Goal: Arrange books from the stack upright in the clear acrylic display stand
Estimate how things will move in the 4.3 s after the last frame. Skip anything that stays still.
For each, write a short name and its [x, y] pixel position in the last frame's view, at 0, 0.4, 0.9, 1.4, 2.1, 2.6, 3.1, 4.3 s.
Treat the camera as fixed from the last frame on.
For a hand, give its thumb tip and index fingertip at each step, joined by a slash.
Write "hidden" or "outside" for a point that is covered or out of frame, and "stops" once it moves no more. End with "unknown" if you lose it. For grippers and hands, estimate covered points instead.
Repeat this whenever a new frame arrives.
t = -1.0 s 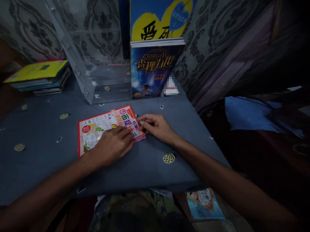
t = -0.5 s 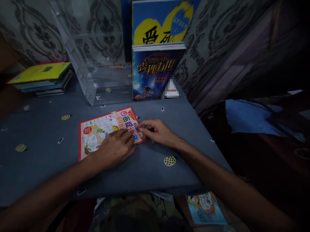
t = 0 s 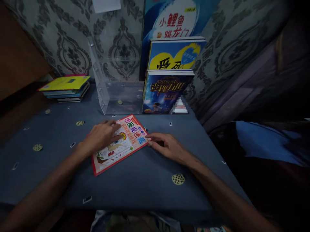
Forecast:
red-bordered picture book: [119, 143] [131, 140] [130, 139] [131, 138] [131, 138] stops
left hand: [121, 135]/[121, 128] [124, 136]/[119, 130] [140, 157]/[137, 150] [145, 167]/[141, 161] [145, 168]/[142, 162] [146, 169]/[141, 163] [145, 168]/[141, 163] [119, 129]/[120, 122]
right hand: [147, 142]/[143, 139] [147, 130]/[144, 123] [149, 131]/[144, 128] [146, 142]/[141, 143] [145, 147]/[142, 149] [153, 169]/[143, 163] [144, 135]/[139, 129] [141, 159]/[142, 136]

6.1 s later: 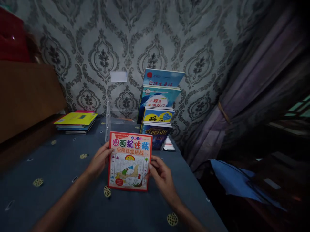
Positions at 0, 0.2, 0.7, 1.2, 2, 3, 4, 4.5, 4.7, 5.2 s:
red-bordered picture book: [130, 162] [130, 164] [130, 165] [130, 165] [129, 165] [130, 164] [118, 133] [118, 73] [118, 73] [119, 78]
left hand: [115, 149]/[117, 143] [114, 152]/[116, 144] [117, 168]/[119, 157] [116, 169]/[119, 159] [116, 170]/[119, 158] [116, 169]/[119, 159] [105, 141]/[107, 134] [106, 85]/[105, 73] [108, 83]/[107, 71] [109, 88]/[110, 78]
right hand: [148, 163]/[145, 159] [148, 165]/[144, 163] [149, 169]/[144, 168] [150, 171]/[144, 170] [149, 171]/[144, 168] [148, 168]/[143, 165] [136, 137]/[133, 136] [136, 78]/[133, 75] [135, 75]/[132, 72] [136, 81]/[133, 80]

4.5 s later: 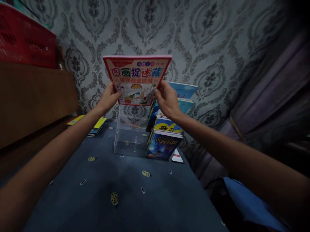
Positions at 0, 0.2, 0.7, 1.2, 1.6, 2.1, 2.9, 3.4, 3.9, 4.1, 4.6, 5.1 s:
red-bordered picture book: [137, 83] [135, 82] [135, 87] [137, 93] [137, 97] [138, 97] stops
left hand: [124, 93]/[124, 82] [125, 91]/[125, 81] [125, 96]/[126, 86] [126, 98]/[131, 92] [126, 100]/[131, 97] [127, 101]/[132, 97] [128, 101]/[131, 97] [128, 99]/[129, 97] [127, 99]/[129, 97] [127, 99]/[129, 97] [127, 98]/[130, 96] [124, 100]/[126, 97]
right hand: [153, 89]/[150, 86] [151, 86]/[149, 83] [151, 91]/[147, 90] [154, 82]/[152, 75] [153, 83]/[149, 78] [153, 83]/[148, 81] [158, 83]/[152, 80] [161, 86]/[152, 84] [142, 148]/[135, 151] [137, 166]/[131, 169] [136, 188]/[130, 188] [138, 188]/[131, 191]

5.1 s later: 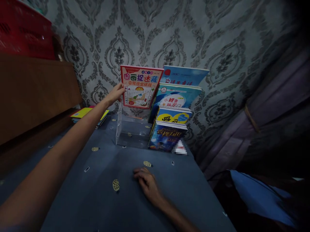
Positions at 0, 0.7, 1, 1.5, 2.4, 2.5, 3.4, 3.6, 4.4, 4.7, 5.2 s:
thin yellow book with red edge: [90, 113] [90, 114] [91, 114] [89, 118] [87, 146] [86, 146] [94, 163] [102, 169] [148, 186] stops
left hand: [124, 91]/[127, 87] [102, 123]/[100, 117] [98, 120]/[100, 119] [95, 128]/[96, 126] [92, 152]/[92, 149] [88, 144]/[89, 141] [88, 158]/[87, 150] [95, 163]/[94, 155] [133, 181]/[131, 174] [138, 175]/[139, 170] [135, 174]/[132, 164]
right hand: [139, 177]/[132, 180] [139, 177]/[132, 179] [139, 177]/[132, 180] [138, 177]/[132, 180] [138, 177]/[131, 180] [138, 178]/[131, 180] [138, 178]/[131, 180] [137, 179]/[130, 179] [140, 180]/[132, 173] [141, 179]/[138, 167] [156, 179]/[157, 166]

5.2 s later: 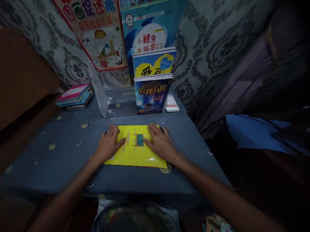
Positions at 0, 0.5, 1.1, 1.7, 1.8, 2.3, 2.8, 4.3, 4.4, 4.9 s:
thin yellow book with red edge: [135, 144] [136, 144] [136, 144] [135, 149] [133, 150] [124, 143] [127, 143] [112, 146] stops
left hand: [123, 138]/[120, 131] [131, 138]/[134, 130] [128, 138]/[128, 129] [125, 134]/[130, 127] [129, 133]/[134, 126] [137, 133]/[141, 126] [118, 128]/[119, 123] [132, 133]/[129, 130] [137, 137]/[132, 132] [136, 135]/[132, 137]
right hand: [143, 138]/[146, 127] [147, 135]/[146, 127] [148, 134]/[147, 127] [153, 144]/[151, 137] [153, 152]/[151, 144] [146, 159]/[143, 159] [124, 130]/[120, 125] [142, 123]/[137, 123] [142, 122]/[138, 122] [145, 119]/[141, 118]

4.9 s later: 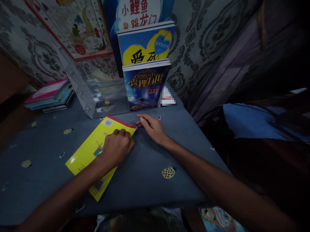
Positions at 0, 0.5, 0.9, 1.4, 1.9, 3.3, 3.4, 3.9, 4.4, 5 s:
thin yellow book with red edge: [102, 154] [102, 154] [102, 154] [102, 155] [102, 156] [120, 149] stops
left hand: [130, 137]/[126, 139] [129, 135]/[126, 140] [130, 136]/[126, 140] [129, 137]/[126, 140] [126, 135]/[126, 134] [99, 122]/[104, 120] [96, 121]/[103, 117] [97, 121]/[103, 117] [98, 121]/[103, 118] [107, 125]/[110, 125]
right hand: [140, 118]/[134, 116] [140, 117]/[135, 116] [139, 119]/[133, 117] [134, 130]/[131, 129] [134, 131]/[134, 133] [135, 129]/[131, 124] [134, 129]/[129, 125] [101, 134]/[100, 127] [128, 130]/[124, 122] [135, 124]/[130, 118]

